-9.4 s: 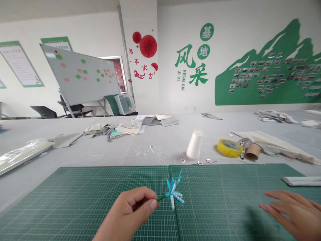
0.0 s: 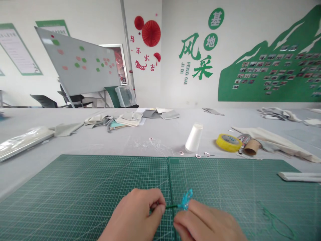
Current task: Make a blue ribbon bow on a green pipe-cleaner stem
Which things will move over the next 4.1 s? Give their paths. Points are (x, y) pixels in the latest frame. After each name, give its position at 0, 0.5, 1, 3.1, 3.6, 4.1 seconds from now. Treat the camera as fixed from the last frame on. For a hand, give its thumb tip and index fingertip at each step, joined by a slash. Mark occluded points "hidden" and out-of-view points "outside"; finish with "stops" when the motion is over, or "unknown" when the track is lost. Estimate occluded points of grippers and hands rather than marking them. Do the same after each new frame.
blue ribbon bow on green stem: (183, 204) (182, 185) (183, 186) (181, 187) (182, 187) (186, 194)
left hand: (161, 206)/(163, 222) (165, 192)/(167, 200) (167, 193)/(164, 201) (165, 194)/(166, 199) (165, 195)/(168, 199) (169, 200)/(163, 207)

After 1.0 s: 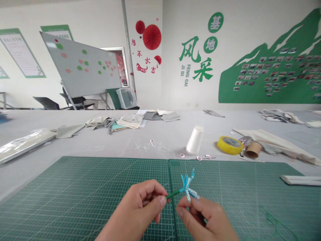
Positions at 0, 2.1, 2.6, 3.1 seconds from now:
blue ribbon bow on green stem: (185, 189) (183, 190) (184, 190) (187, 198)
left hand: (169, 197)/(166, 204) (167, 198)/(168, 203) (167, 198)/(169, 203) (170, 204)/(165, 210)
right hand: (178, 205)/(181, 221) (176, 226)/(172, 210) (177, 213)/(168, 203) unknown

